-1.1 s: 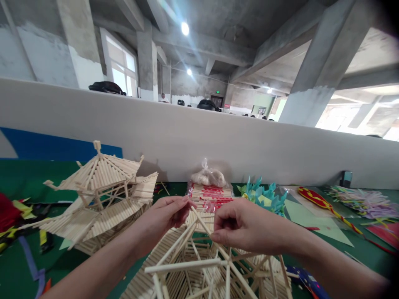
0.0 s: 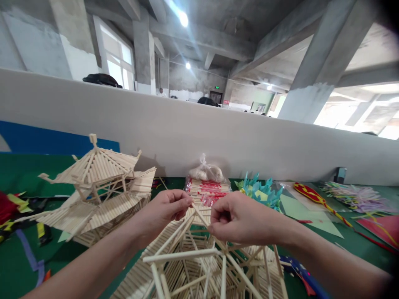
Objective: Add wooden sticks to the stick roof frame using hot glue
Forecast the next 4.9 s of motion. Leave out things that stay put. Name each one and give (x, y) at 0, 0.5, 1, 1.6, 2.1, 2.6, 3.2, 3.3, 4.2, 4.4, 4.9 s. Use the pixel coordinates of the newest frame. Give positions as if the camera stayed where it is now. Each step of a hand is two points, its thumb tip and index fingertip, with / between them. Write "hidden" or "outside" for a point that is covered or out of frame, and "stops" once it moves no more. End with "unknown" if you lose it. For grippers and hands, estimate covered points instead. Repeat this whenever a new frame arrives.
left hand: (197, 200)/(190, 210) (197, 200)/(191, 210) (197, 199)/(192, 209) (198, 199)/(192, 209) (197, 199)/(192, 208) (198, 198)/(193, 207) (197, 198)/(194, 205) (198, 198)/(193, 205) (193, 197)/(195, 205) (192, 197)/(196, 204) (189, 196)/(194, 204)
right hand: (222, 232)/(228, 237) (221, 232)/(227, 236) (220, 232)/(225, 236) (218, 229)/(225, 232) (216, 231)/(225, 234) stops

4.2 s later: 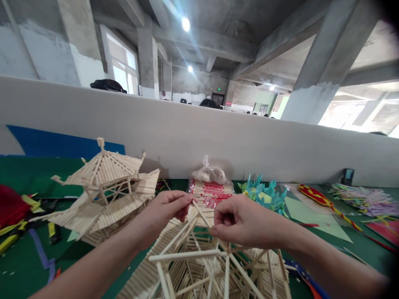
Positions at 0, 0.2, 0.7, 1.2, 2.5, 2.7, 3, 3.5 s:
left hand: (195, 198)/(198, 206) (195, 199)/(198, 205) (192, 198)/(197, 206) (185, 200)/(191, 202) unknown
right hand: (219, 233)/(227, 236) (219, 233)/(228, 236) (218, 233)/(229, 236) (226, 220)/(243, 229) (303, 280)/(287, 256) (299, 279)/(283, 254) (294, 277)/(280, 255) (300, 279)/(283, 260)

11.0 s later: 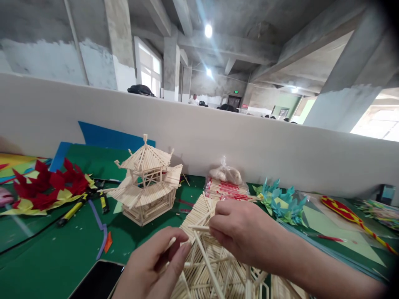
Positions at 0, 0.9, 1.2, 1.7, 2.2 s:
right hand: (217, 230)/(224, 239) (200, 231)/(209, 240) (207, 230)/(211, 243) (208, 232)/(213, 244) (202, 234)/(205, 241)

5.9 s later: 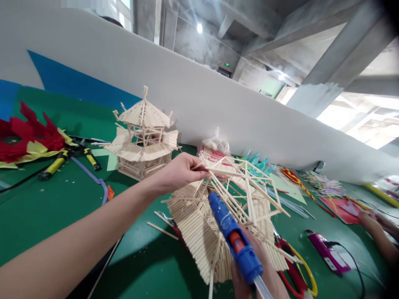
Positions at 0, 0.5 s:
blue hot glue gun: (233, 235) (222, 224)
right hand: (233, 267)/(236, 225) (229, 249)/(234, 212)

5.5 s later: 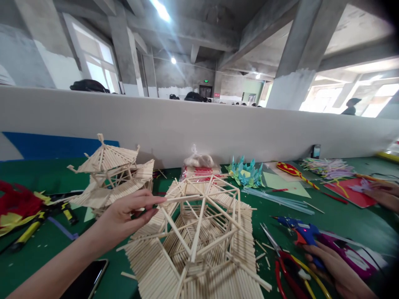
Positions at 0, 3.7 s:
blue hot glue gun: (302, 230) (280, 258)
short wooden stick: (141, 209) outside
left hand: (155, 209)/(168, 201) (57, 292)/(73, 283)
right hand: (300, 247)/(302, 244) outside

